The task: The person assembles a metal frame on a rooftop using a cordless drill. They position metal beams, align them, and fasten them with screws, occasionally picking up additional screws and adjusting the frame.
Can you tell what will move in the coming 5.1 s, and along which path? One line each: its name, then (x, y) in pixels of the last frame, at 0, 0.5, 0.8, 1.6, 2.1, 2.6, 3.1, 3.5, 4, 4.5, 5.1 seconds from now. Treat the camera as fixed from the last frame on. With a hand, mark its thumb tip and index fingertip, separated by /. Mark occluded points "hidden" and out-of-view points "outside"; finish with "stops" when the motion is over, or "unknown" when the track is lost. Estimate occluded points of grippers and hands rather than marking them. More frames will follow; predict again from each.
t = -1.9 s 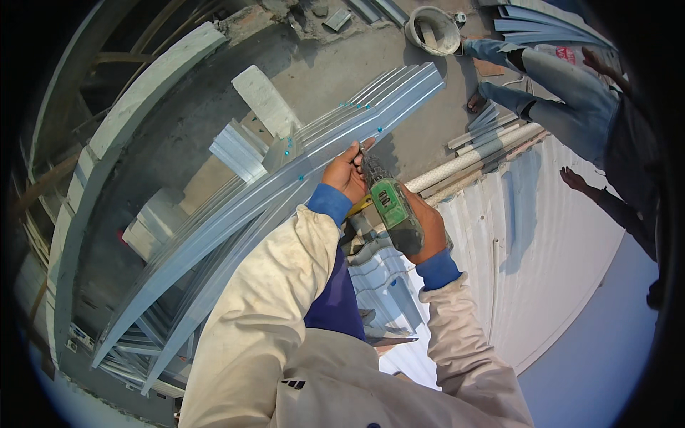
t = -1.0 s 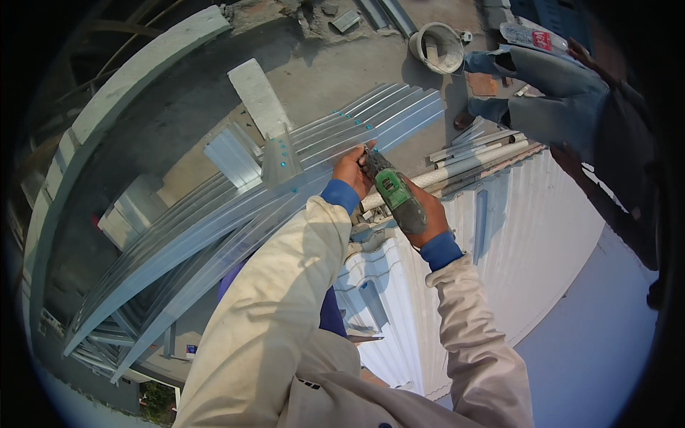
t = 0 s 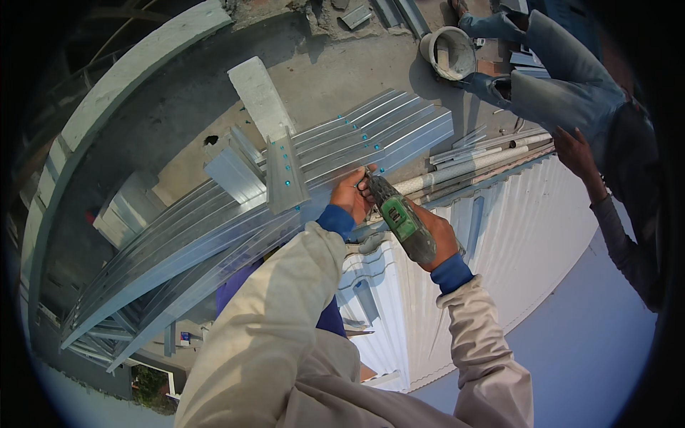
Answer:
green cordless drill: (404, 221) (406, 231) (406, 237) (410, 230) (421, 226) (418, 226) (406, 200) (421, 207) (404, 287) (399, 284) (389, 280)
handful of teal-headed screws: (363, 183) hidden hidden hidden hidden hidden hidden hidden hidden (332, 235) (333, 239)
left hand: (360, 168)/(371, 172) (400, 197)/(402, 215) (398, 202)/(406, 223) (404, 200)/(416, 221) (414, 205)/(427, 224) (408, 198)/(419, 223) (360, 188)/(379, 212) (327, 178)/(325, 191) (314, 161)/(305, 177) (333, 222)/(340, 215) (339, 225)/(343, 212)
right hand: (401, 234)/(402, 196) (401, 236)/(402, 198) (404, 238)/(403, 202) (409, 231)/(406, 199) (423, 222)/(410, 191) (420, 220)/(406, 186) (413, 204)/(398, 173) (428, 213)/(408, 190) (407, 292)/(399, 278) (391, 297)/(394, 280) (377, 294)/(381, 274)

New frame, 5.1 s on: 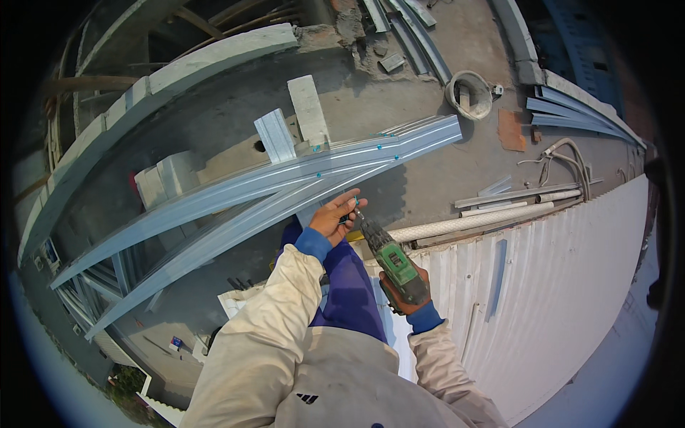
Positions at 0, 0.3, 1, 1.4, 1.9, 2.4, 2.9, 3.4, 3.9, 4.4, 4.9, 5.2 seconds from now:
green cordless drill: (396, 263) (393, 254) (383, 218) (378, 198) (374, 205) (371, 200) (370, 198) (368, 196) (365, 190) (357, 170) (396, 223) (391, 284)
handful of teal-headed screws: (346, 217) (342, 213) (345, 196) (354, 190) hidden hidden hidden hidden hidden hidden (295, 278) (322, 263)
left hand: (352, 199)/(359, 195) (353, 195)/(361, 197) (352, 171)/(362, 173) (354, 168)/(363, 172) (365, 169)/(372, 182) (364, 167)/(372, 179) (363, 166)/(369, 178) (359, 165)/(369, 176) (352, 162)/(362, 172) (294, 215)/(306, 217) (278, 265)/(287, 262) (315, 244)/(323, 245)
right hand: (381, 278)/(388, 255) (380, 266)/(386, 250) (383, 227)/(385, 192) (377, 210)/(380, 178) (377, 205)/(372, 176) (374, 204)/(370, 173) (374, 200)/(372, 175) (376, 197)/(371, 173) (377, 187)/(372, 174) (372, 181)/(361, 166) (407, 235)/(385, 214) (395, 297)/(379, 273)

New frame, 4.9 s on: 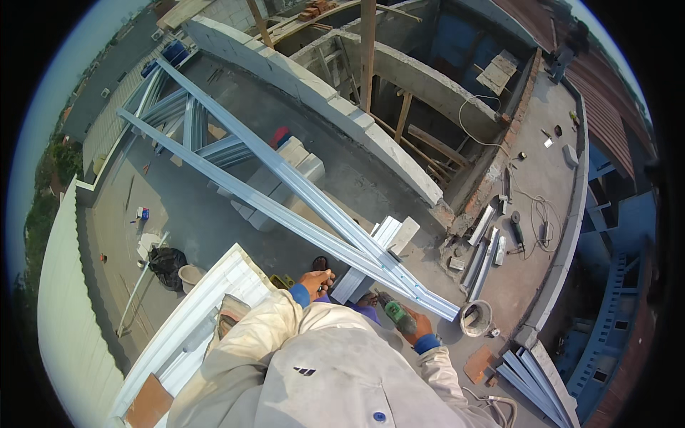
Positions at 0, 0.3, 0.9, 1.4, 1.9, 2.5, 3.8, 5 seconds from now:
green cordless drill: (397, 315) (381, 326) (295, 297) (278, 271) (279, 244) (260, 194) (195, 164) (152, 152)
handful of teal-headed screws: (324, 287) (346, 296) (277, 259) (267, 237) (269, 225) (243, 205) (109, 205) (94, 169)
left hand: (328, 272)/(332, 277) (357, 284)/(358, 289) (294, 253)/(292, 261) (283, 231)/(280, 239) (275, 207)/(277, 218) (237, 193)/(246, 196) (108, 204)/(106, 196) (94, 165)/(95, 164)
right hand: (396, 324)/(397, 307) (376, 334)/(380, 318) (290, 306)/(301, 284) (276, 280)/(286, 260) (276, 249)/(281, 229) (263, 200)/(255, 186) (193, 171)/(202, 165) (147, 162)/(153, 162)

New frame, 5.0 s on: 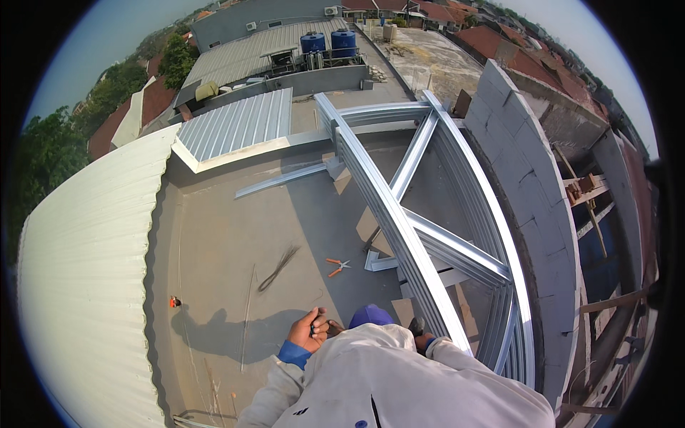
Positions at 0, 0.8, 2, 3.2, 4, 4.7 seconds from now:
green cordless drill: (417, 326) (362, 223) (298, 182) (299, 168) (323, 156) (287, 179)
silver metal channel beam: (281, 180) (281, 180) (288, 181) (364, 95) (405, 114) (390, 117)
left hand: (314, 308)/(323, 312) (275, 187)/(277, 194) (285, 190)/(285, 191) (340, 111)/(334, 112) (400, 122)/(398, 123) (365, 124)/(370, 122)
right hand: (408, 346)/(412, 345) (358, 230)/(367, 235) (293, 176)/(304, 180) (300, 168)/(307, 172) (318, 152)/(330, 162) (282, 179)/(296, 186)

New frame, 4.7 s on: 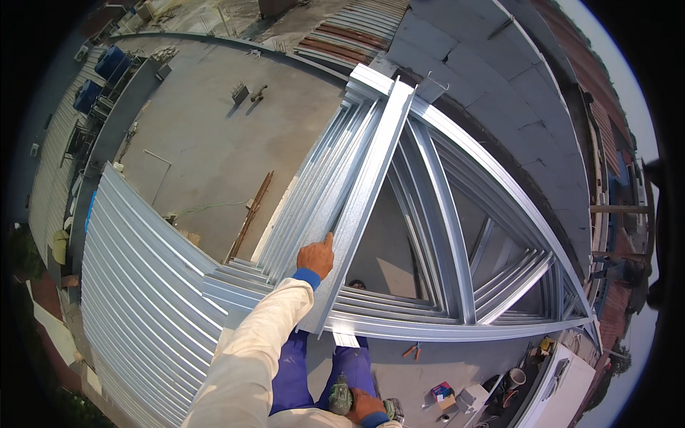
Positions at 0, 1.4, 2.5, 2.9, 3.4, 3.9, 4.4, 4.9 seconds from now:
green cordless drill: (344, 398) (338, 408) (367, 398) (365, 401) (364, 401) (365, 402) (397, 388) (424, 395)
silver metal channel beam: (359, 203) (340, 215) (343, 210) (342, 206) (340, 205) (335, 210) (342, 201) (340, 199)
left hand: (330, 251)/(328, 234) (317, 245)/(314, 232) (300, 281)/(292, 276) (298, 275)/(291, 278) (295, 267)/(289, 270) (301, 263)/(295, 266) (302, 262)/(296, 263) (295, 259)/(286, 263)
right hand: (346, 407)/(357, 391) (334, 418)/(347, 402) (368, 410)/(374, 391) (364, 412)/(371, 394) (363, 414)/(371, 396) (365, 412)/(372, 397) (390, 397)/(400, 388) (416, 404)/(424, 396)

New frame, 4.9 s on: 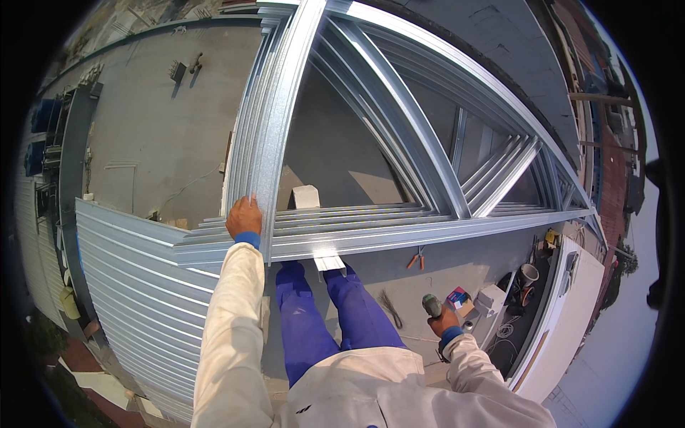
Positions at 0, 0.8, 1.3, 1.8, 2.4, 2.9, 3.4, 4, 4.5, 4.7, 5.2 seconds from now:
green cordless drill: (435, 307) (452, 214) (452, 214) (456, 215) (457, 222) (457, 222) (457, 222) (457, 222) (457, 222) (457, 222) hidden
silver metal channel beam: (278, 118) (269, 124) (267, 111) (266, 110) (333, 134) (411, 135) (378, 111) (393, 134) (428, 146) stops
silver metal channel beam: (458, 139) (458, 139) (458, 139) (458, 139) (458, 139) (458, 139) (447, 188) (469, 240) (478, 315) (506, 323) (479, 181)
left hand: (253, 195)/(248, 203) (238, 197)/(230, 203) (234, 198)/(222, 203) (234, 196)/(225, 205) (280, 256)/(273, 266) (365, 203)/(351, 209) (338, 208)/(326, 214) (355, 207)/(337, 212) (396, 216)/(367, 209) (389, 242)/(371, 242) (416, 301)/(408, 300)
right hand: (429, 318)/(436, 308) (445, 225)/(462, 214) (443, 224)/(465, 212) (442, 232)/(469, 219) (378, 300)/(393, 281) (434, 284)/(434, 281) (425, 233)/(432, 231) (430, 288)/(441, 282) (435, 350)/(447, 341) (443, 353)/(459, 342) (461, 318)/(482, 296)

